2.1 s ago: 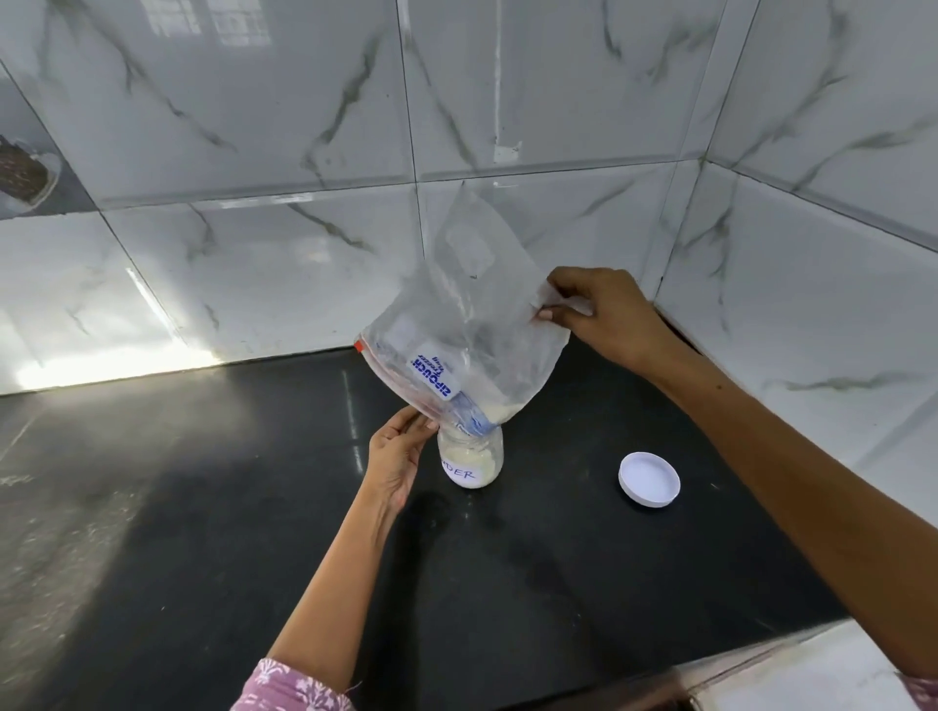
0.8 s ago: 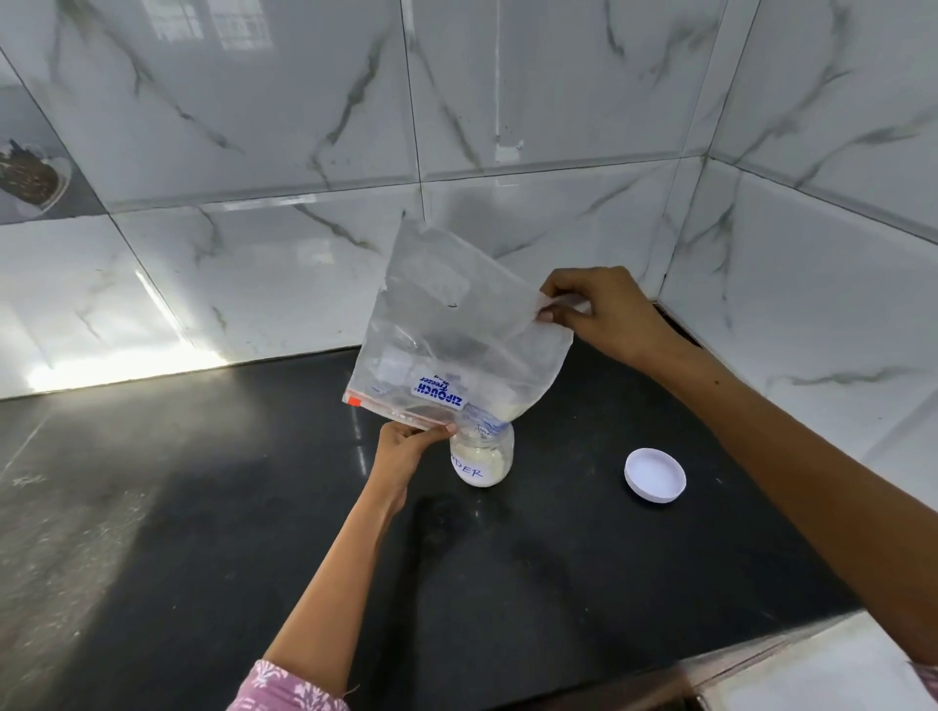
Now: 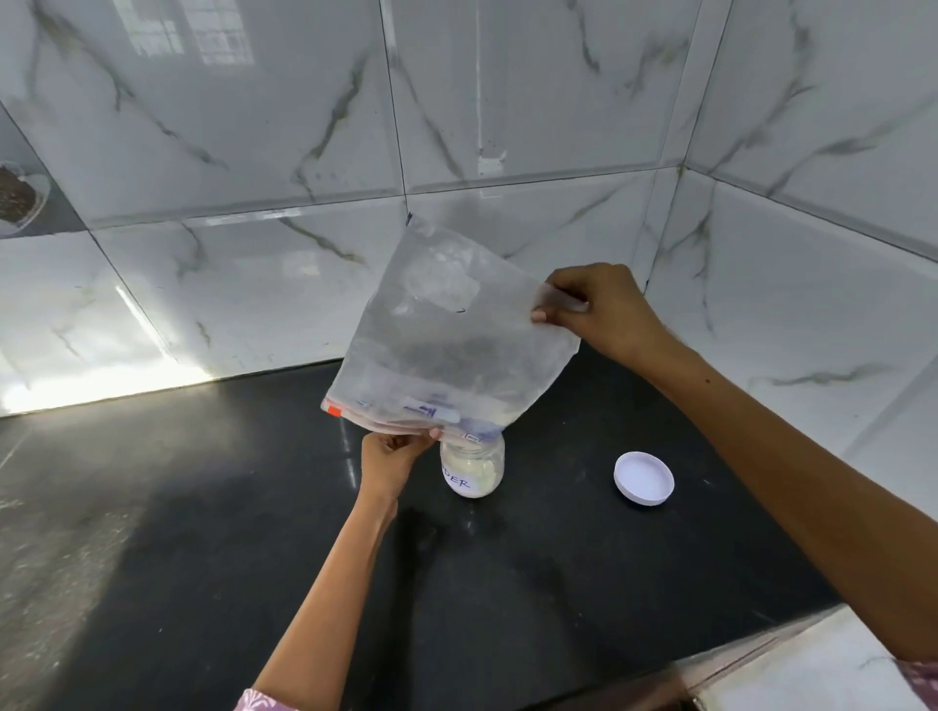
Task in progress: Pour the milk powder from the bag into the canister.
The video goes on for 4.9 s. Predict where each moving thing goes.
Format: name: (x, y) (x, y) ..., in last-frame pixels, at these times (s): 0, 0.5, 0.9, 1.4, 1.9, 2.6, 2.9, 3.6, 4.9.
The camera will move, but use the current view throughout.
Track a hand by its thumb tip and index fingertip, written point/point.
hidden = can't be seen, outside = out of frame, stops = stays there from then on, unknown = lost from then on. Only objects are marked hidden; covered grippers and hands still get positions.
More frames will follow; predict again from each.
clear zip bag with blue print: (447, 334) (465, 337) (468, 363) (469, 360) (462, 373) (462, 367) (454, 352) (432, 367) (426, 359)
left hand: (440, 432)/(432, 415) (435, 434)/(427, 421) (437, 429)/(426, 422) (425, 426)/(442, 419) (432, 422)/(448, 410) (435, 437)/(435, 431) (436, 443)/(432, 434) (433, 450)/(428, 441) (419, 444)/(423, 440)
right hand: (533, 311)/(555, 314) (541, 330)/(555, 301) (571, 326)/(577, 320) (570, 322)/(582, 325) (556, 317)/(553, 318) (528, 329)/(536, 318) (512, 307)/(525, 307) (527, 312)/(533, 284) (526, 293)/(536, 279)

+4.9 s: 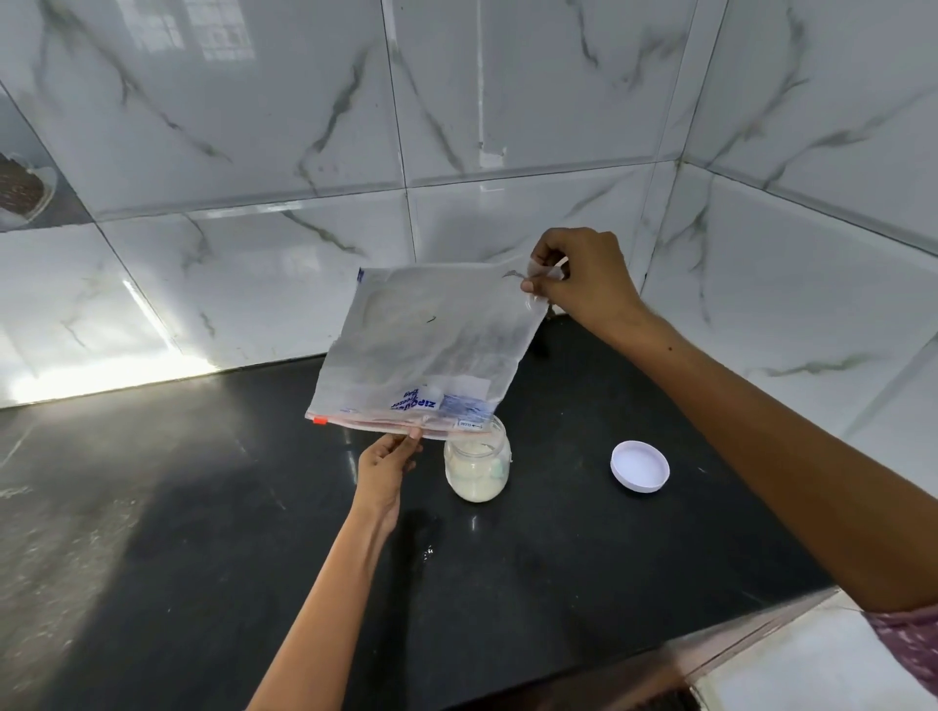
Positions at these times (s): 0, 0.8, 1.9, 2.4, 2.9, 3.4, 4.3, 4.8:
clear zip bag with blue print: (427, 347) (441, 350) (449, 330) (445, 336) (440, 326) (451, 359) (457, 326) (426, 355)
right hand: (523, 282)/(533, 268) (533, 282)/(546, 291) (503, 325)/(528, 306) (518, 305)/(543, 309) (511, 303)/(528, 297) (508, 326)/(522, 317) (548, 344)/(559, 317) (511, 341)/(550, 330)

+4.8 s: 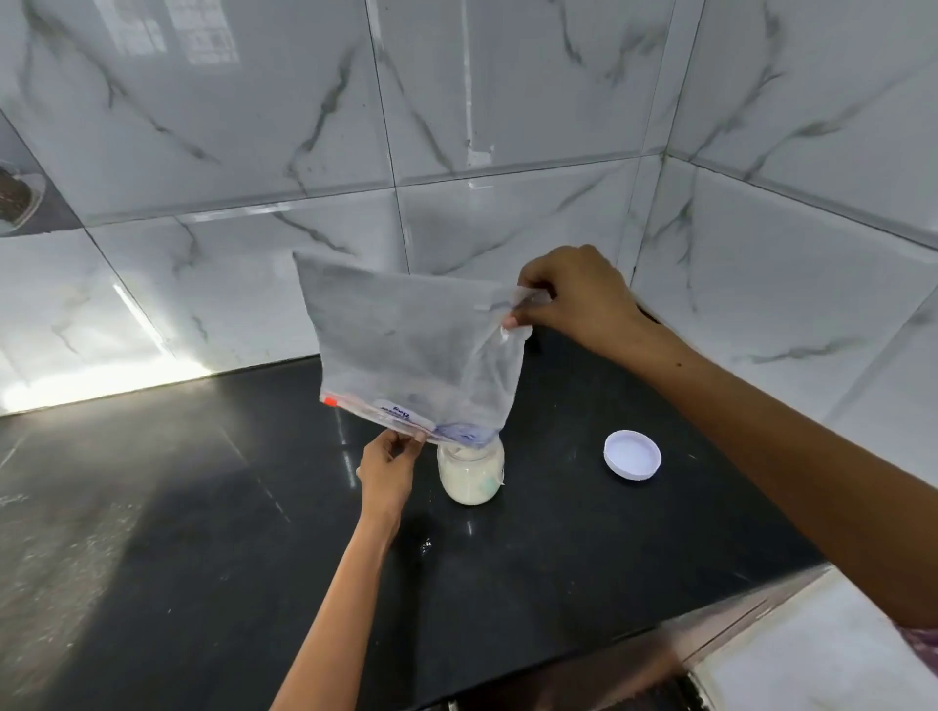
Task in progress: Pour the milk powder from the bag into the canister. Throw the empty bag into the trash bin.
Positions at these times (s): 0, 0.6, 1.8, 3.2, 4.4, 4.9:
clear zip bag with blue print: (419, 349) (435, 323) (458, 316) (510, 323) (499, 302) (500, 359)
left hand: (422, 430)/(426, 433) (419, 424)/(422, 435) (417, 405)/(412, 405) (449, 294)/(451, 283) (422, 318)/(425, 296) (421, 351)/(416, 326)
right hand: (501, 332)/(539, 320) (505, 317)/(543, 307) (557, 308)/(568, 304) (549, 300)/(544, 291) (559, 274)/(563, 249) (557, 328)/(557, 293)

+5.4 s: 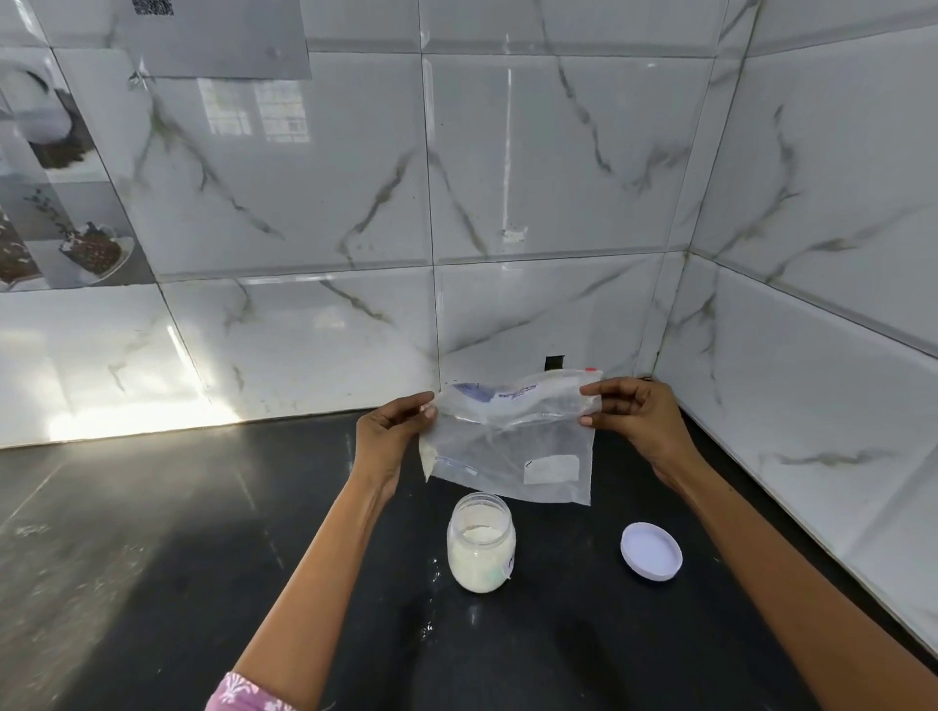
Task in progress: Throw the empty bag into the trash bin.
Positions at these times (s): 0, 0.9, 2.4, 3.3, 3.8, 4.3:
clear zip bag with blue print: (514, 438) (508, 431) outside outside outside outside
left hand: (433, 416)/(432, 398) (408, 429)/(423, 429) outside outside outside outside
right hand: (582, 422)/(584, 393) (580, 412)/(581, 412) outside outside outside outside

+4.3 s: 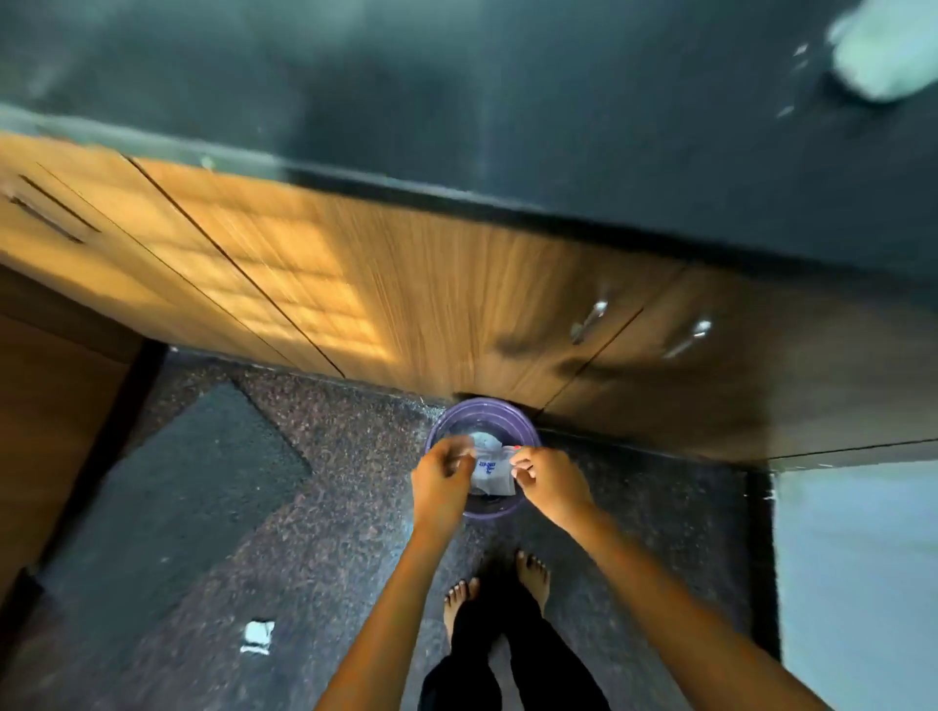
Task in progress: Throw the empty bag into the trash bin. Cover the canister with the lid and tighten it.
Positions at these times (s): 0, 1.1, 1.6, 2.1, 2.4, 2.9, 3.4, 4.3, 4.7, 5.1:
small clear canister: (888, 44) (888, 34) (834, 77) (875, 73) (871, 73) (877, 73) (870, 77) (867, 90) (876, 94) (886, 90)
left hand: (469, 456)/(471, 446) outside outside outside outside outside outside outside outside outside
right hand: (516, 469)/(510, 461) outside outside outside outside outside outside outside outside outside

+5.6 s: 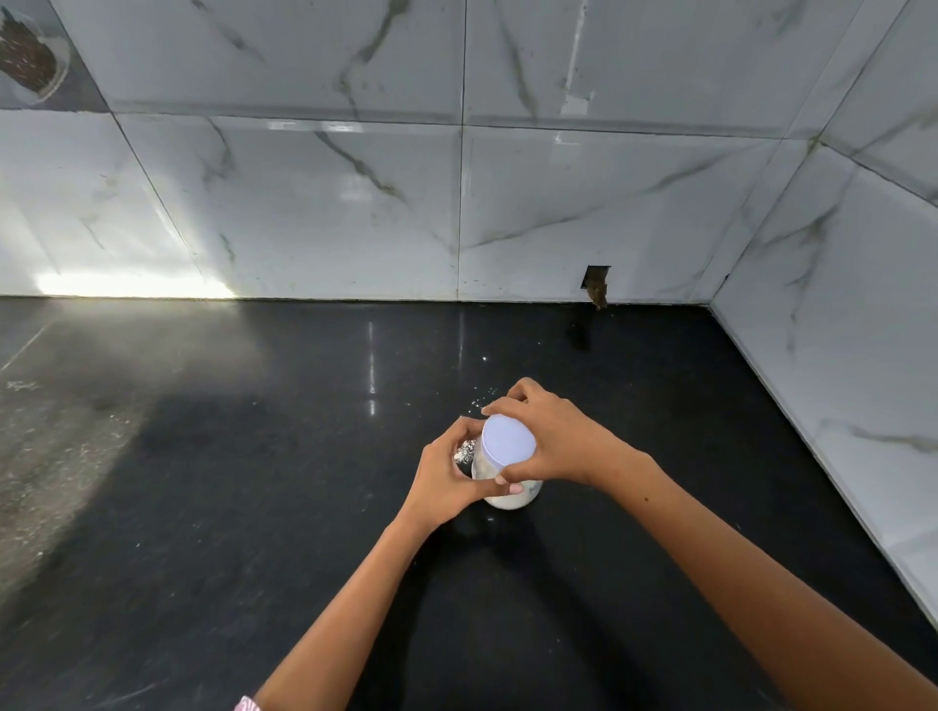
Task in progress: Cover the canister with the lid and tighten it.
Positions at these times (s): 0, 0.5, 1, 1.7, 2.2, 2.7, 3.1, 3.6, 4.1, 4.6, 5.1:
small clear canister: (506, 471) (509, 462) (516, 463) (514, 463) (514, 464) (515, 464) (511, 464) (522, 458) stops
round white lid: (509, 441) (511, 432) (517, 433) (510, 431) (513, 431) (520, 436) (511, 433) (540, 410) (518, 436) (522, 441) (531, 435)
left hand: (522, 487)/(496, 436) (540, 487)/(511, 422) (544, 479)/(518, 427) (543, 480)/(520, 425) (543, 480)/(514, 421) (550, 479)/(515, 422) (541, 475)/(514, 425) (555, 475)/(517, 423) stops
right hand: (499, 477)/(486, 412) (493, 458)/(497, 402) (526, 470)/(486, 433) (487, 447)/(508, 410) (504, 458)/(514, 414) (515, 471)/(499, 403) (487, 453)/(510, 399) (534, 444)/(503, 392) (510, 465)/(494, 409) (519, 469)/(495, 415) (513, 393)/(552, 423)

